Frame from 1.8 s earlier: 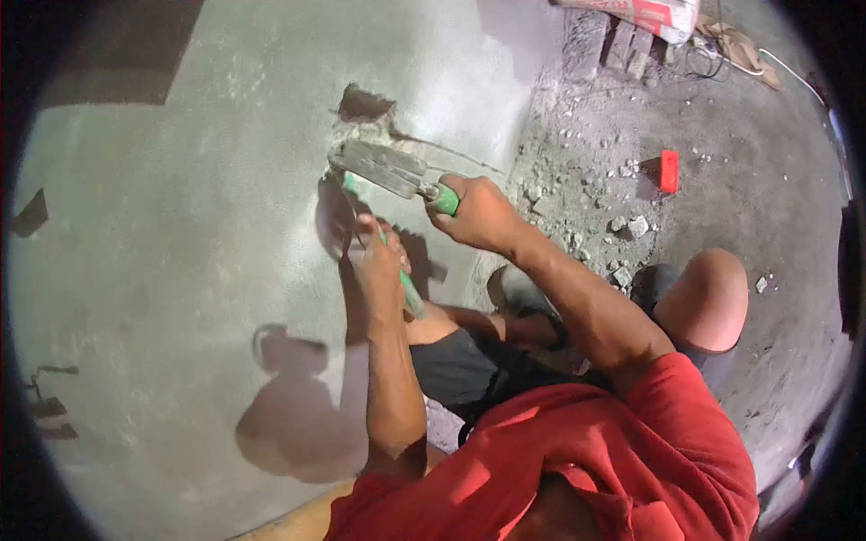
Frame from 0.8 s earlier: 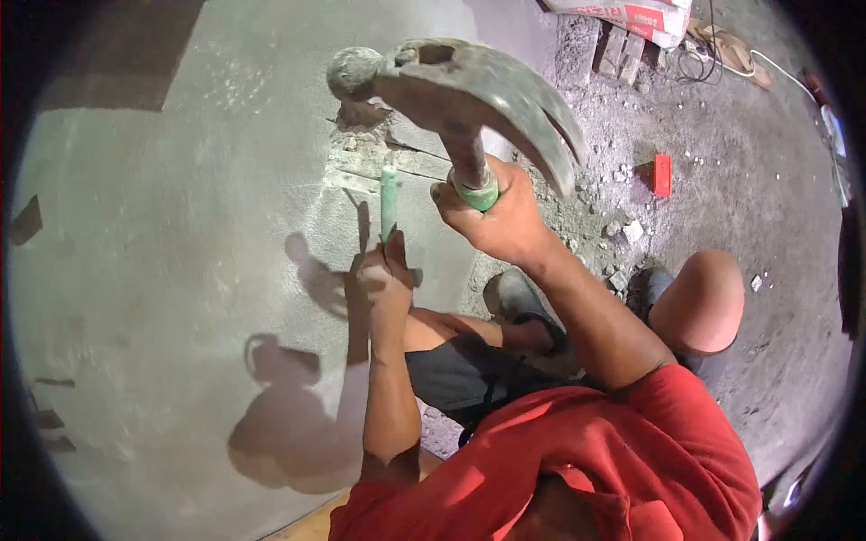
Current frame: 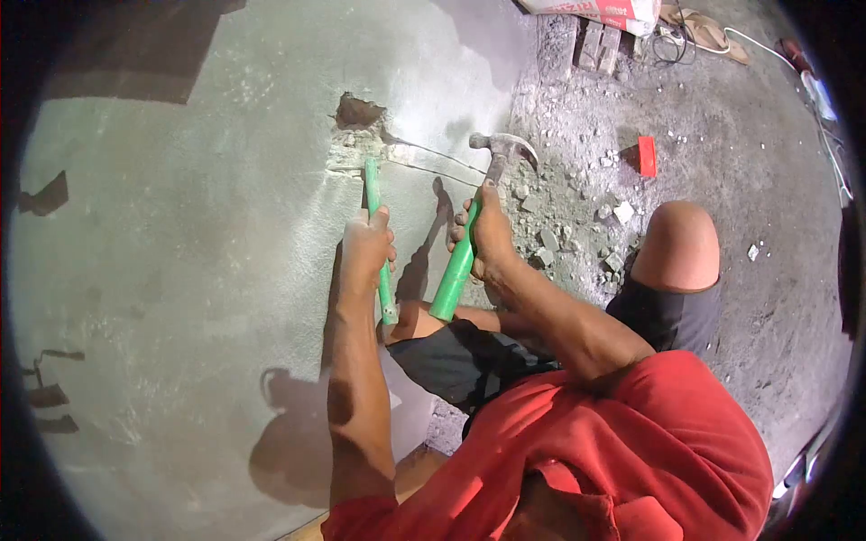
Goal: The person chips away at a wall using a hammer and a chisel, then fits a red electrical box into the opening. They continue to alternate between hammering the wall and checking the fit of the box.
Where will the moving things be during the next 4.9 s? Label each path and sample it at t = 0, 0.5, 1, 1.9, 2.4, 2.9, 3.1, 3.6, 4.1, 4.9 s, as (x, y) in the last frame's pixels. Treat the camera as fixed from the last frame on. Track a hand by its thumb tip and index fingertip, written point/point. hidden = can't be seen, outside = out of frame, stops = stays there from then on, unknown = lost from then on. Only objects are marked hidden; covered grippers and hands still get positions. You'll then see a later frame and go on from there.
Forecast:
claw hammer with green handle: (474, 219) (423, 236) (444, 224) (453, 211) (427, 223) (488, 207) (488, 177) (436, 146) (468, 157) (472, 149)
green-handled chisel: (379, 237) (384, 231) (388, 225) (389, 229) (390, 225) (383, 217) (391, 209) (387, 199) (401, 292) (373, 220)
left hand: (385, 206)/(388, 220) (387, 196)/(389, 211) (393, 196)/(395, 209) (391, 197)/(394, 210) (392, 194)/(394, 206) (380, 187)/(392, 196) (380, 170)/(394, 182) (370, 159)/(387, 171) (379, 271)/(401, 269) (374, 198)/(372, 211)
right hand: (488, 180)/(467, 202) (427, 192)/(417, 221) (450, 171)/(436, 197) (444, 162)/(431, 192) (435, 171)/(424, 200) (486, 160)/(474, 186) (481, 131)/(473, 162) (417, 134)/(427, 161) (449, 147)/(457, 173) (450, 151)/(459, 162)

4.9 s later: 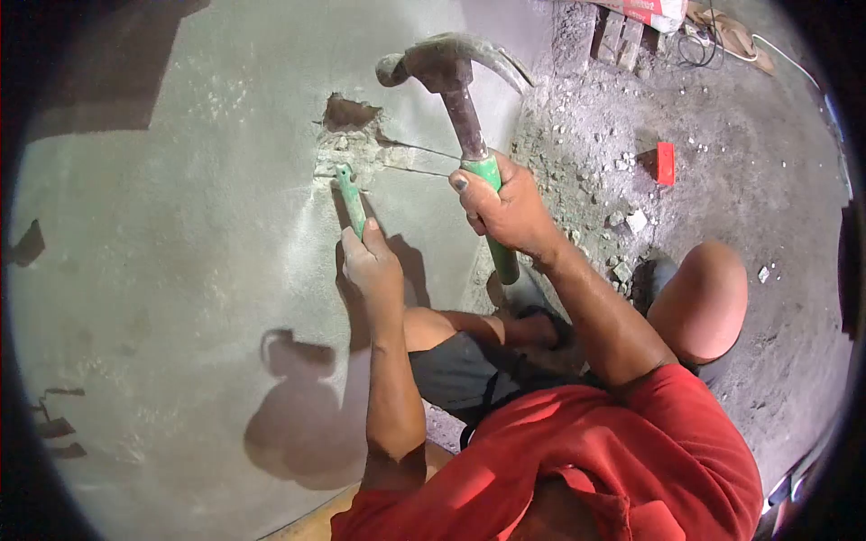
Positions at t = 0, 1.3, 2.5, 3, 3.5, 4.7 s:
claw hammer with green handle: (480, 170) (460, 225) (435, 213) (434, 226) (474, 200) (555, 188)
green-handled chisel: (367, 239) (353, 241) (356, 237) (354, 245) (359, 249) (443, 238)
left hand: (367, 217)/(366, 228) (356, 226)/(356, 241) (364, 224)/(362, 233) (355, 227)/(359, 237) (364, 236)/(358, 243) (446, 215)/(455, 229)
right hand: (454, 174)/(464, 185) (423, 223)/(432, 211) (425, 225)/(430, 212) (412, 227)/(422, 208) (454, 209)/(465, 201) (531, 189)/(538, 196)

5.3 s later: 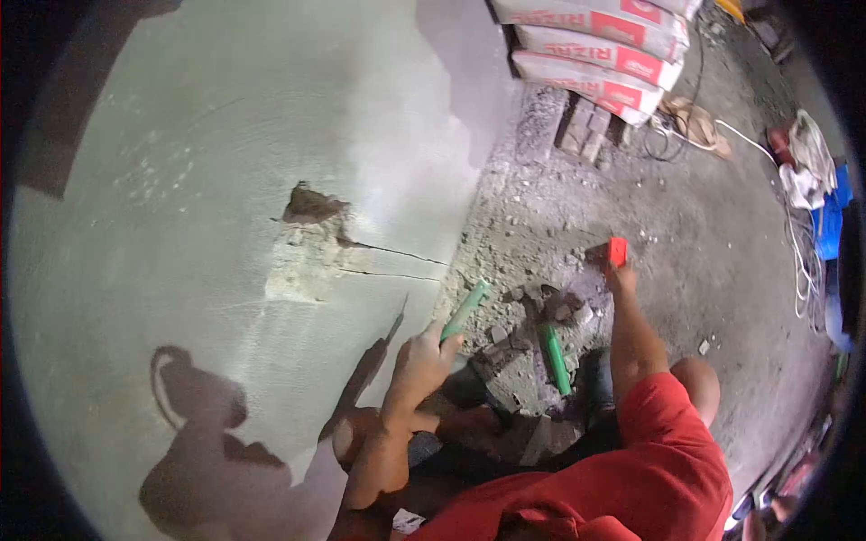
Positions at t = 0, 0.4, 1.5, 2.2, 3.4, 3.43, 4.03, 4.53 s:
green-handled chisel: (444, 335) (431, 340) (431, 364) (426, 373) (446, 365) (441, 370) (451, 367) (440, 371)
red electrical box: (617, 252) (543, 244) (254, 300) (254, 296) (269, 281) (267, 281) (277, 270) (283, 274)
left hand: (459, 331)/(444, 330) (445, 335)/(430, 332) (468, 335)/(456, 320) (463, 356)/(453, 339) (483, 358)/(472, 341) (478, 362)/(467, 346) (486, 362)/(476, 348) (486, 352)/(484, 334)
right hand: (609, 253)/(618, 262) (554, 233)/(547, 231) (291, 243)/(308, 247) stops

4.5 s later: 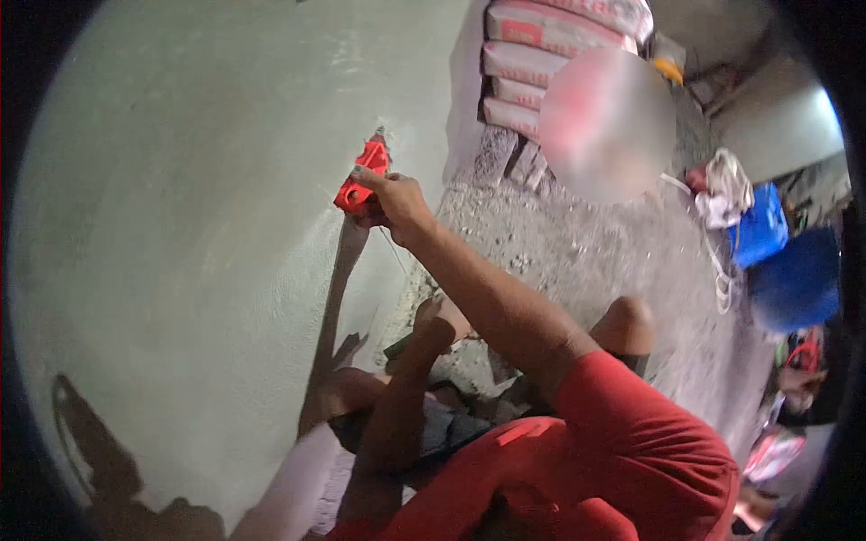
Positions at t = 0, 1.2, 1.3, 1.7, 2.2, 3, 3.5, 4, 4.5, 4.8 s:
claw hammer with green handle: (495, 377) (495, 377) (495, 377) (512, 307) (519, 274) (485, 220) (518, 221) (542, 206) (526, 226) (513, 247)
green-handled chisel: (422, 333) (433, 295) (434, 285) (396, 258) (393, 252) (405, 254) (444, 287) (397, 273) (380, 281) (373, 285)
red electrical box: (363, 179) (523, 217) (535, 264) (554, 280) stops
left hand: (466, 310)/(460, 299) (445, 287)/(432, 282) (450, 278)/(434, 272) (405, 251)/(403, 262) (404, 226)/(393, 238) (407, 220)/(406, 232) (444, 253)/(437, 263) (395, 245)/(400, 258) (387, 261)/(386, 283) (379, 264)/(381, 287)
right hand: (359, 165)/(360, 181) (523, 212)/(519, 221) (528, 257)/(537, 261) (498, 322)/(511, 327) (485, 293)/(485, 298) (452, 221)/(442, 240) (470, 229)/(461, 248) (488, 230)/(487, 225) (487, 238)/(468, 261) (479, 264)/(460, 282)

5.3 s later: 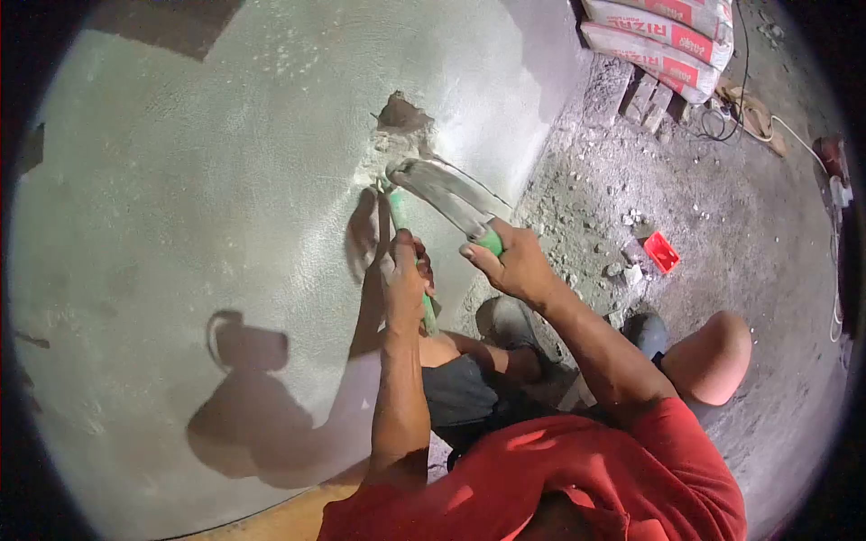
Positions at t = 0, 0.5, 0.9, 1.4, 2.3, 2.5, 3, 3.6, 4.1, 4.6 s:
claw hammer with green handle: (486, 241) (524, 233) (512, 241) (521, 244) (477, 211) (504, 199) (529, 202) (521, 209) (566, 201) (516, 272)
green-handled chisel: (410, 257) (419, 248) (411, 253) (416, 245) (414, 249) (408, 250) (450, 261) (409, 243) (448, 235) (434, 206)
left hand: (405, 231)/(420, 253) (419, 225)/(432, 253) (409, 232)/(423, 251) (417, 224)/(426, 247) (408, 219)/(420, 234) (404, 224)/(417, 240) (455, 251)/(455, 257) (409, 212)/(419, 231) (457, 214)/(460, 223) (437, 191)/(434, 204)
right hand: (469, 256)/(487, 247) (501, 239)/(507, 241) (477, 244)/(489, 242) (487, 246)/(493, 235) (472, 200)/(482, 211) (477, 200)/(487, 211) (503, 203)/(517, 208) (508, 204)/(503, 209) (539, 192)/(542, 204) (527, 248)/(539, 243)

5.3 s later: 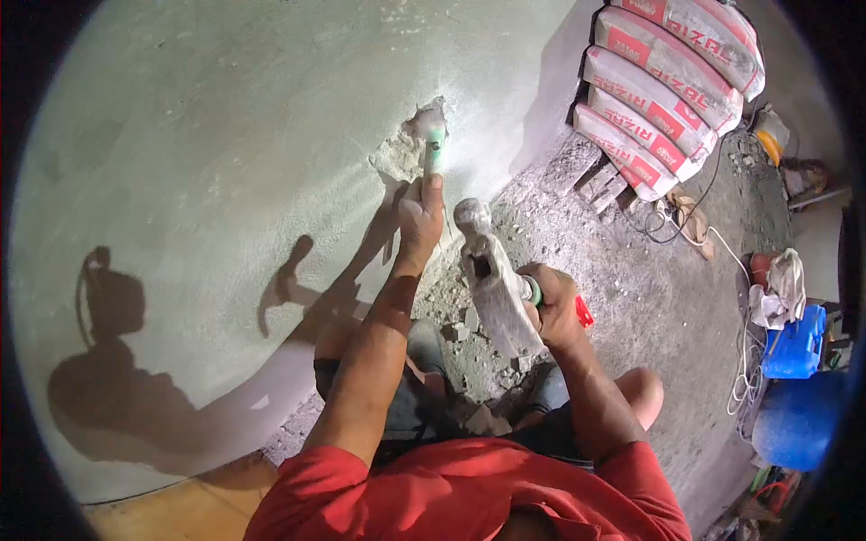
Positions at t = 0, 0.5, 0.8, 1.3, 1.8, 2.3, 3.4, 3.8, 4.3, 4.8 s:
claw hammer with green handle: (528, 288) (518, 262) (534, 219) (565, 218) (547, 254) (535, 263) (544, 239) (491, 227) (517, 226) (556, 234)
green-handled chisel: (429, 193) (427, 188) (430, 181) (434, 178) (445, 224) (437, 194) (434, 208) (436, 200) (430, 202) (422, 178)
left hand: (437, 175)/(439, 190) (437, 177)/(431, 183) (438, 164)/(436, 179) (445, 163)/(443, 176) (453, 209)/(449, 226) (444, 180)/(444, 189) (446, 190)/(443, 210) (444, 184)/(439, 204) (443, 189)/(434, 201) (437, 164)/(425, 176)
right hand: (504, 300)/(517, 277) (487, 258)/(506, 237) (500, 208)/(511, 205) (541, 202)/(524, 218) (544, 247)/(533, 273) (500, 246)/(510, 213) (546, 235)/(521, 261) (497, 217)/(488, 238) (514, 212)/(500, 241) (563, 238)/(534, 243)

